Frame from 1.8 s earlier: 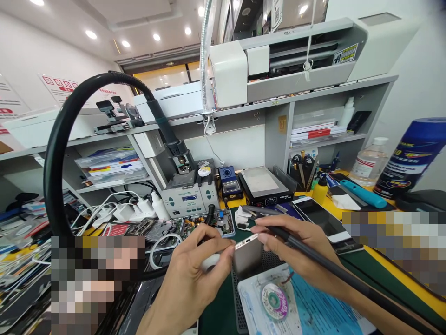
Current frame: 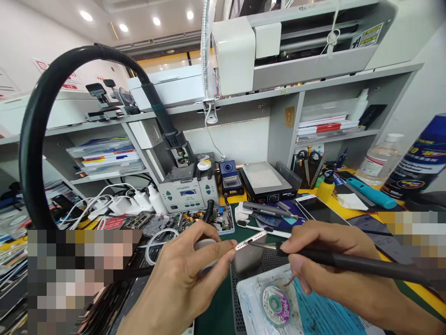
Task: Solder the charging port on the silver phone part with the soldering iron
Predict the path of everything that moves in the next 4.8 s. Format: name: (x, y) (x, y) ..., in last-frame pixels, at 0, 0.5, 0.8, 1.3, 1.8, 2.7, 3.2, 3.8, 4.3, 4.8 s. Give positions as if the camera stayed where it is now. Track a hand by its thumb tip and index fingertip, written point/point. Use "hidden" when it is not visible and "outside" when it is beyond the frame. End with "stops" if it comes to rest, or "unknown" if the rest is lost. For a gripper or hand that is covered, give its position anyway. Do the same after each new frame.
black soldering iron: (331, 260) (330, 257) (329, 265) (329, 273) (333, 273) (333, 280) (332, 279) (333, 279) (334, 284) (332, 283)
left hand: (227, 253)/(244, 247) (226, 255)/(243, 247) (227, 254)/(243, 245) (227, 253)/(244, 245) (226, 254)/(241, 245) (227, 256)/(239, 252) (228, 255)/(237, 253) (229, 256)/(236, 253) (230, 253)/(234, 255) (231, 253)/(233, 260)
right hand: (287, 257)/(285, 255) (284, 254)/(286, 252) (286, 254)/(283, 258) (291, 259)/(283, 260) (294, 257)/(287, 259) (299, 260)/(289, 262) (297, 260)/(288, 261) (298, 262)/(290, 262) (298, 265)/(290, 266) (300, 265)/(291, 266)

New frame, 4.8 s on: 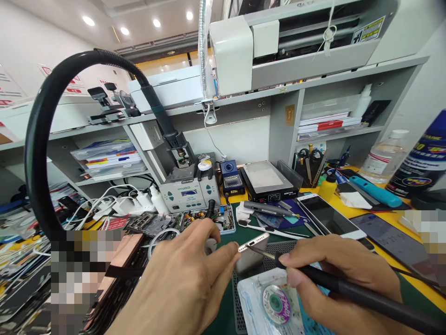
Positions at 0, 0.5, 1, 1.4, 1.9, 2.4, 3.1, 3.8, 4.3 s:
right hand: (299, 265)/(289, 266) (302, 263)/(292, 268) (304, 260)/(294, 269) (303, 258)/(292, 268) (303, 260)/(294, 269) (303, 261)/(291, 270) (307, 262)/(295, 271) (306, 262)/(296, 275) (302, 260)/(292, 271)

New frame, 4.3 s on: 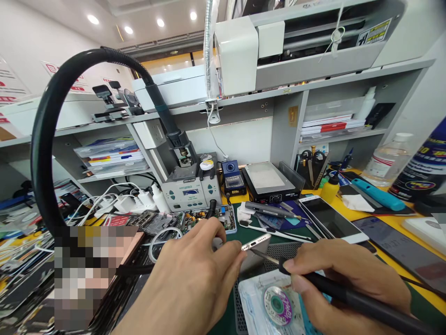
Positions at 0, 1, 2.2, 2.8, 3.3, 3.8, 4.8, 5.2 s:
silver phone: (254, 252) (253, 260) (254, 259) (262, 260) (262, 257) (263, 257) (260, 263) (254, 259)
black soldering iron: (334, 289) (317, 254) (298, 243) (313, 255) (311, 252) (313, 255) (313, 258) (347, 222)
white solder wire spool: (217, 244) (203, 250) (213, 241) stops
left hand: (236, 253)/(234, 263) (208, 232)/(212, 240) (243, 201)/(243, 192) stops
right hand: (306, 261)/(296, 272) (267, 241)/(261, 225) (275, 241)/(269, 227) (278, 246)/(270, 230) (279, 245)/(270, 228) (278, 249)/(270, 230) (277, 247)/(270, 231) (304, 215)/(294, 199)

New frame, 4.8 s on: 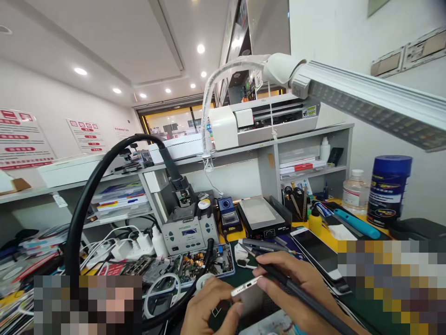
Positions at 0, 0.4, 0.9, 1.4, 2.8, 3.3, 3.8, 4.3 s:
black soldering iron: (290, 286) (305, 249) (299, 274) (297, 274) (296, 276) (295, 277) (290, 272) (287, 271)
right hand: (262, 279)/(256, 264) (277, 246)/(271, 233) (276, 273)/(284, 280) (268, 275)/(280, 282) (270, 275)/(277, 278) (268, 280)/(274, 278) (265, 269)/(273, 277) (263, 268)/(272, 276)

